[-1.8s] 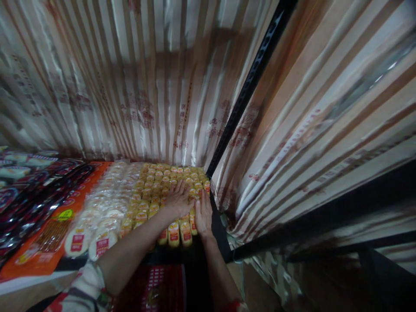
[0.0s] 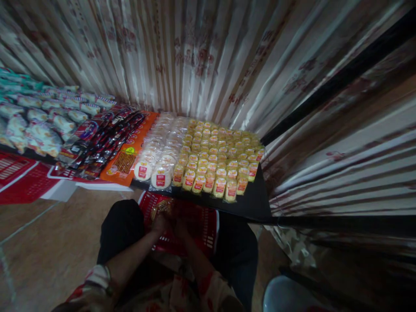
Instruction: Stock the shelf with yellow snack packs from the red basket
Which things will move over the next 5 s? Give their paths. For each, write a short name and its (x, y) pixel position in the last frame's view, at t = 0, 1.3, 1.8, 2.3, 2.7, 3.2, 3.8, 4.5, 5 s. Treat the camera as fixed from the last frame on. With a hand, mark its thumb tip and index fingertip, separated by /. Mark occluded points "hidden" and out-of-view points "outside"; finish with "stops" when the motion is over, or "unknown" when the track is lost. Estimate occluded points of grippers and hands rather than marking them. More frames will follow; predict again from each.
yellow snack pack: hidden hidden (172, 211) (187, 216) (203, 218) (234, 219) (257, 206) (258, 186) (254, 180)

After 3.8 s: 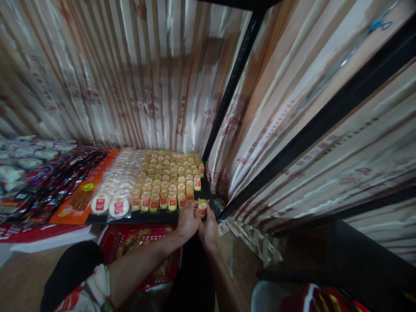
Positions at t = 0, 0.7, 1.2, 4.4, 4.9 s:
yellow snack pack: (202, 208) (203, 192) (199, 188) stops
left hand: (196, 210)/(199, 204) (201, 204)/(199, 195) (201, 203)/(199, 192) unknown
right hand: (200, 213)/(204, 203) (201, 197)/(203, 189) (201, 195)/(201, 185) unknown

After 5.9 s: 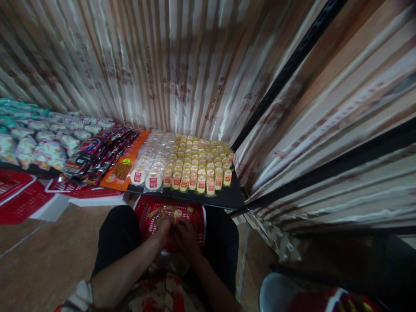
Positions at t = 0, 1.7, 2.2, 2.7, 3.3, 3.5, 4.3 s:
yellow snack pack: (177, 215) (228, 198) (234, 190) (243, 178) (243, 159) (243, 158) (237, 162)
left hand: (177, 219)/(177, 219) (222, 199)/(224, 194) (230, 194)/(230, 188) (241, 179)/(238, 171) (240, 158)/(241, 154) (240, 158)/(240, 154) (236, 162)/(234, 161)
right hand: (176, 232)/(173, 224) (229, 204)/(233, 196) (233, 196)/(237, 188) unknown

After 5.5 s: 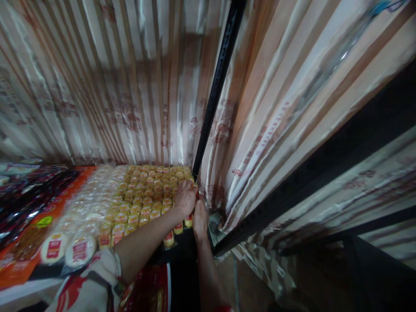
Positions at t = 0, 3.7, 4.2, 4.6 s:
right hand: (200, 201)/(198, 194) (119, 288)/(120, 287) (127, 301)/(124, 298) (138, 304)/(137, 287)

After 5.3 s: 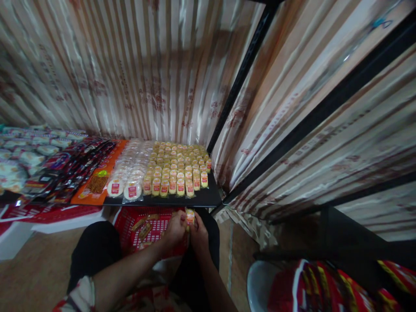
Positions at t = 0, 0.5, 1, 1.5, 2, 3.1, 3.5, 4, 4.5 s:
yellow snack pack: (190, 218) (203, 206) (212, 194) (217, 180) (218, 169) (212, 169) stops
left hand: (184, 221)/(186, 221) (197, 209)/(199, 207) (206, 195)/(210, 194) (212, 184)/(216, 182) (215, 171)/(216, 172) (209, 173)/(211, 169) (212, 173)/(213, 169) (212, 172)/(212, 171) (214, 176)/(215, 174)
right hand: (192, 222)/(192, 213) (204, 211)/(206, 201) (214, 198)/(217, 190) (212, 190)/(221, 180) (216, 177)/(222, 168) (211, 175)/(215, 166) (212, 174)/(214, 167) (214, 172)/(215, 168) (215, 178)/(215, 174)

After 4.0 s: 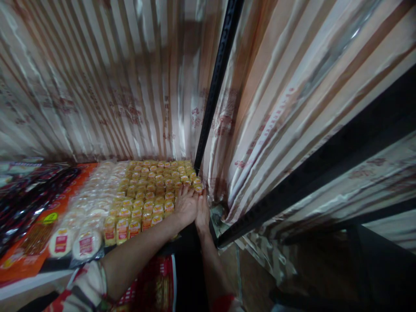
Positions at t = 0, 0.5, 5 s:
left hand: (198, 198)/(199, 196) (200, 205)/(202, 201) (144, 286)/(148, 272)
right hand: (201, 197)/(203, 189) (202, 207)/(204, 198) (144, 285)/(143, 272)

